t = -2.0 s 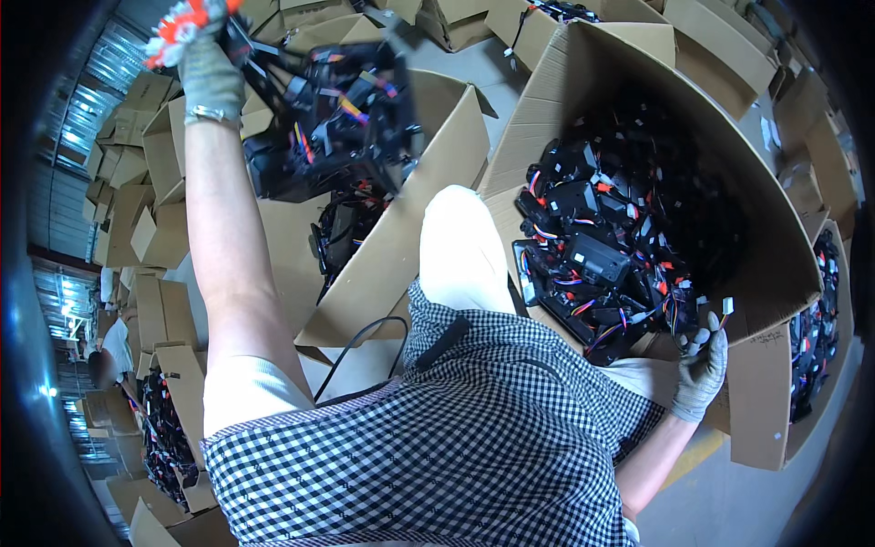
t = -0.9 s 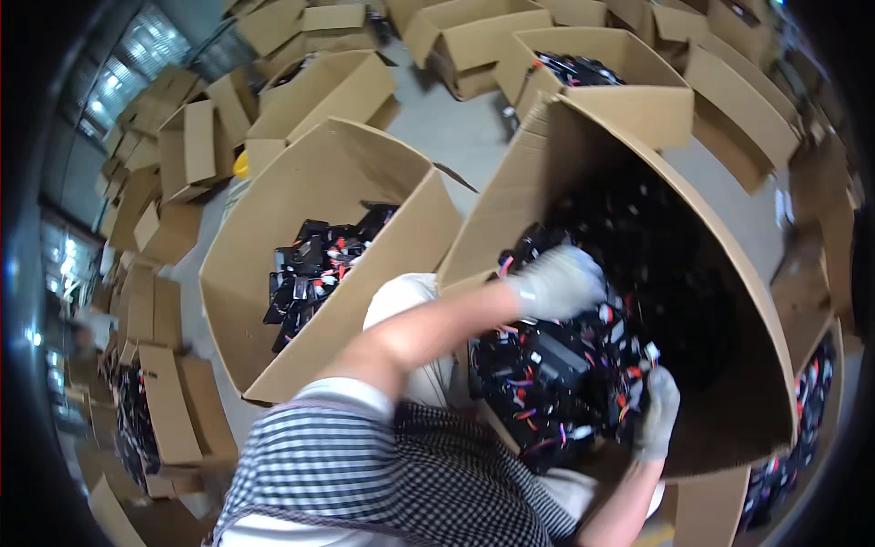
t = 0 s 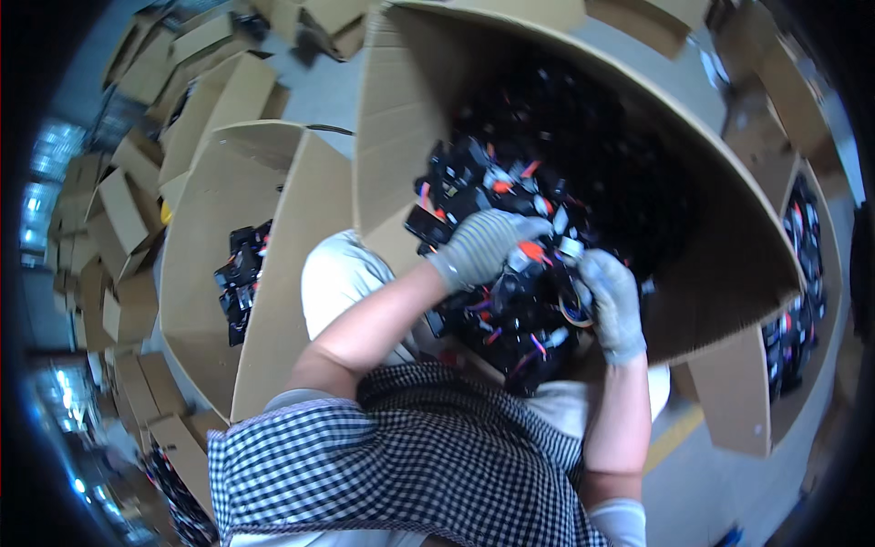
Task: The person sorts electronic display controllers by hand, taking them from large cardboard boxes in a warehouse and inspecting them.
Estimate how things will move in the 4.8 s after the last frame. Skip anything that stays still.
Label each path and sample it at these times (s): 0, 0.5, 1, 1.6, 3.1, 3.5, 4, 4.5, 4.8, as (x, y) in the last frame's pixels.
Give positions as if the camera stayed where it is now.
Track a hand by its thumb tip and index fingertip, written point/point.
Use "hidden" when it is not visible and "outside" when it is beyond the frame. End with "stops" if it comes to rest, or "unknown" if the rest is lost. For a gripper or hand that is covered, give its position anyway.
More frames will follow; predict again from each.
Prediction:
test cable with white connector: (570, 250) (516, 285) (532, 273) (524, 290) (513, 321) (506, 361) (517, 293) (520, 271) (509, 229)
black display controller with wires: hidden (529, 209) (527, 208) (527, 209) (514, 199) (510, 197) (483, 251) hidden hidden
left hand: (536, 256)/(551, 230) (489, 289)/(507, 267) (523, 280)/(517, 263) (502, 288)/(508, 264) (497, 322)/(504, 320) (499, 355)/(511, 352) (506, 296)/(513, 287) (511, 281)/(510, 265) (504, 236)/(517, 222)
right hand: (587, 263)/(576, 269) (525, 296)/(525, 294) (537, 283)/(535, 293) (531, 298)/(528, 311) (525, 239)/(536, 225) (537, 199)/(546, 188) (536, 284)/(527, 275) (561, 164)/(561, 155) (550, 179)/(553, 184)

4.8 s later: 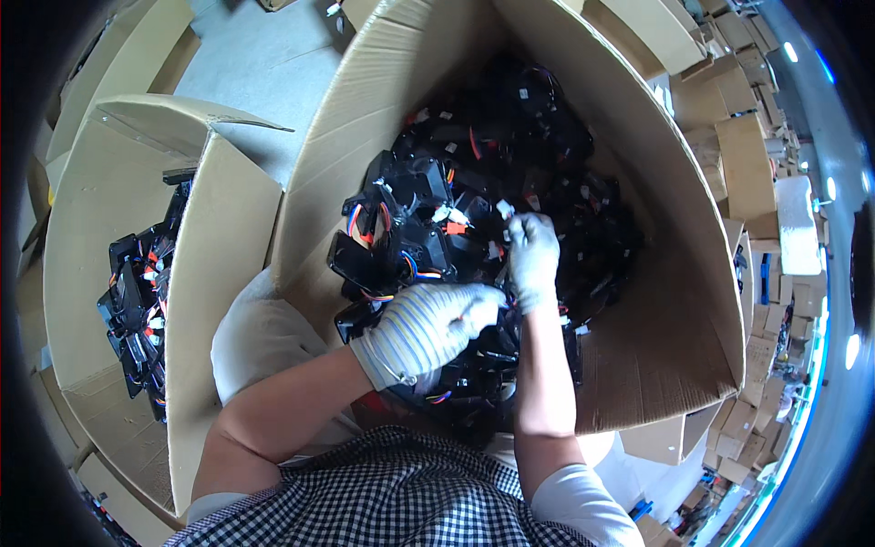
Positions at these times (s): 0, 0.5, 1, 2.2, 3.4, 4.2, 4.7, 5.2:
test cable with white connector: (489, 309) (462, 342) (517, 333) (480, 419) (485, 323) (541, 367) (520, 353) (511, 331)
black display controller with wires: hidden (491, 258) (485, 258) (510, 226) (431, 220) (442, 255) (440, 245) (434, 238)
black display controller with wires: hidden hidden hidden hidden hidden (532, 268) (528, 262) (521, 255)
left hand: (486, 322)/(497, 298) (497, 353)/(518, 302) (484, 332)/(509, 305) (466, 414)/(491, 404) (474, 333)/(480, 313) (501, 355)/(513, 330) (493, 344)/(505, 319) (483, 336)/(491, 312)
right hand: (514, 221)/(513, 224) (442, 354)/(438, 345) (528, 344)/(508, 349) (530, 253)/(527, 242) (638, 265)/(633, 256) (557, 374)/(537, 378) (540, 360)/(517, 369) (521, 335)/(502, 337)

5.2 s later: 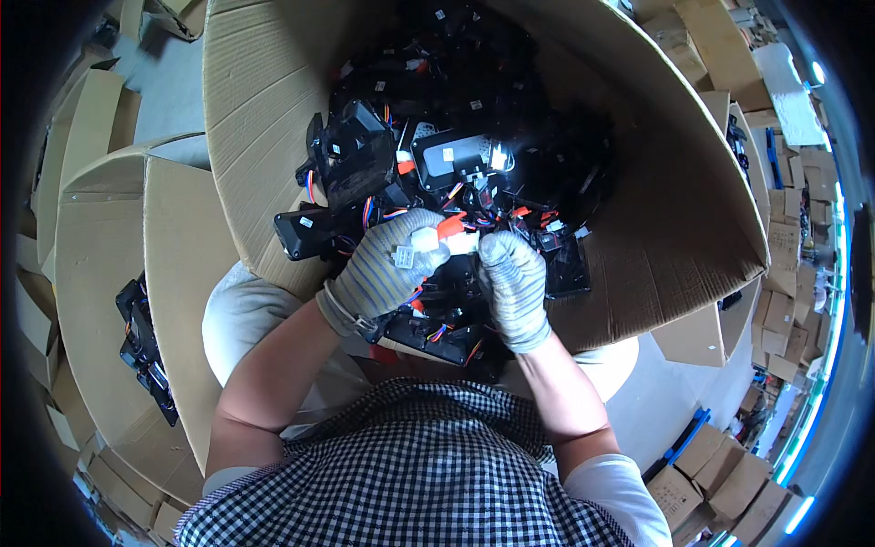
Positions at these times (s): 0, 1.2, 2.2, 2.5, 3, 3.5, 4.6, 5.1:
test cable with white connector: (472, 242) (474, 358) (434, 170) (462, 187) (523, 242) (484, 276) (468, 295) (474, 281)
black display controller with wires: hidden (415, 240) (409, 248) (437, 251) hidden hidden hidden hidden
black display controller with wires: (458, 159) (478, 134) (298, 168) (306, 170) (314, 177) (313, 177) (317, 178) (310, 175)
left hand: (443, 254)/(445, 227) (458, 341)/(486, 312) (380, 202)/(378, 178) (409, 223)/(414, 205) (423, 248)/(426, 232) (431, 291)/(442, 272) (435, 316)/(443, 281) (447, 280)/(450, 276)
right hand: (482, 243)/(466, 251) (491, 164)/(490, 143) (453, 177)/(457, 174) (473, 215)/(467, 209) (530, 262)/(499, 253) (501, 283)/(494, 271) (509, 211)/(514, 191) (503, 202)/(494, 178)

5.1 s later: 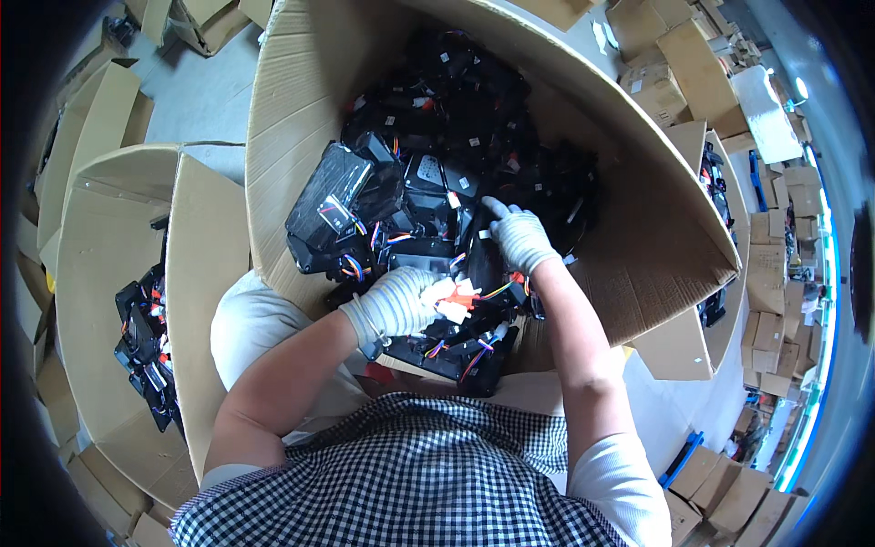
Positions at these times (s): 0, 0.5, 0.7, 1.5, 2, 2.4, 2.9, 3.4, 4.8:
test cable with white connector: (472, 298) (503, 231) (473, 278) (480, 294) (474, 293) (489, 295) (488, 296) (469, 295) (438, 312)
black display controller with wires: (328, 196) (328, 194) (332, 194) (377, 200) (354, 200) (357, 198) (360, 196) (360, 196) (340, 195)
left hand: (448, 295)/(449, 294) (442, 263)/(439, 260) (432, 254)/(434, 241) (422, 258)/(427, 249) (431, 275)/(440, 266) (426, 295)/(429, 278) (423, 286)/(434, 274) (420, 280)/(429, 268) (407, 311)/(410, 297)
right hand: (496, 232)/(488, 210) (507, 242)/(509, 240) (478, 287)/(482, 282) (490, 318)/(474, 305) (484, 310)/(482, 314) (504, 306)/(484, 318) (495, 305)/(485, 316) (482, 304)/(470, 313) (446, 316)/(444, 319)

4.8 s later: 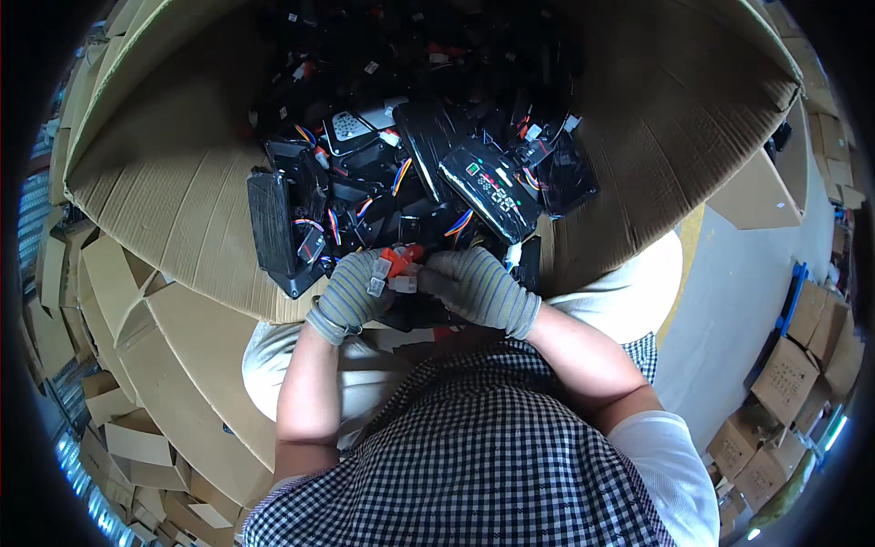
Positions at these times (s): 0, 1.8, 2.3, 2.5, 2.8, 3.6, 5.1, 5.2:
test cable with white connector: (416, 279) (421, 361) (415, 279) (414, 283) (435, 317) (417, 345) (520, 214) (503, 217)
black display controller with wires: hidden hidden hidden hidden hidden hidden (293, 412) (253, 421)
black display controller with wires: hidden hidden hidden hidden hidden hidden (226, 350) (206, 364)
black display controller with wires: (271, 223) (275, 236) (240, 262) (273, 289) (287, 255) (291, 252) (247, 334) (186, 330)
black display controller with wires: (489, 190) (440, 202) (324, 233) (341, 240) (354, 217) (423, 225) (256, 357) (215, 367)
left hand: (401, 282)/(398, 264) (394, 231)/(396, 208) (255, 314)/(248, 287) (317, 353)/(313, 315) (354, 325)/(355, 327) (392, 342)/(384, 342) unknown
right hand: (423, 280)/(429, 281) (433, 366)/(443, 357) (431, 286)/(445, 284) (415, 285)/(423, 273) (453, 324)/(430, 321) (433, 351)/(434, 340) (532, 226)/(513, 226) (508, 232)/(493, 231)

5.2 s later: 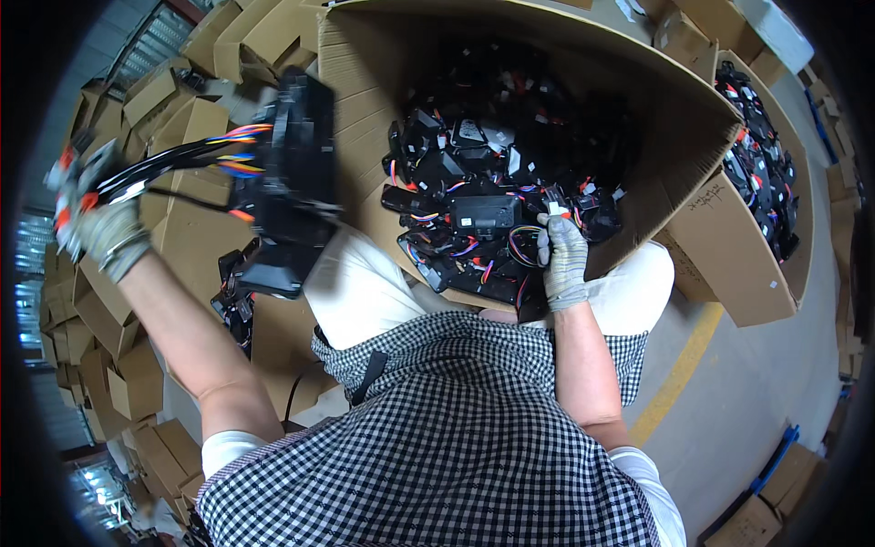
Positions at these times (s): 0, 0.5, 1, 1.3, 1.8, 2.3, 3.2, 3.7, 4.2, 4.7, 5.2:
test cable with white connector: (555, 209) (506, 216) (539, 180) (541, 134) (518, 123) (455, 188) (485, 232) (485, 214) (499, 145) (488, 90) (496, 199)
black display controller with wires: (280, 263) (213, 295) hidden hidden hidden hidden hidden hidden hidden hidden hidden
black display controller with wires: (290, 191) (218, 285) hidden hidden hidden hidden hidden hidden hidden hidden hidden
black display controller with wires: (301, 157) (218, 285) hidden hidden hidden hidden hidden hidden hidden hidden hidden
black display controller with wires: (294, 198) (218, 287) hidden hidden hidden hidden hidden hidden hidden hidden hidden
black display controller with wires: hidden hidden hidden hidden (493, 144) (500, 190) (486, 214) (481, 206) (472, 227) (486, 207) (485, 208)
left hand: (80, 163)/(82, 155) (211, 252)/(203, 248) (243, 187)/(228, 185) (408, 173)/(406, 155) (444, 189)/(435, 175) (449, 163)/(457, 150) (462, 239)/(472, 235) (465, 222)/(469, 217) (453, 204)/(462, 201) (441, 154)/(448, 154) (477, 220)/(488, 195)
right hand: (555, 218)/(544, 219) (528, 226)/(518, 233) (542, 185)/(531, 195) (541, 135)/(536, 144) (525, 125)/(521, 128) (446, 216)/(444, 216) (488, 233)/(488, 240) (499, 208)/(504, 214) (472, 152)/(477, 150) (491, 104)/(493, 111) (520, 212)/(500, 221)

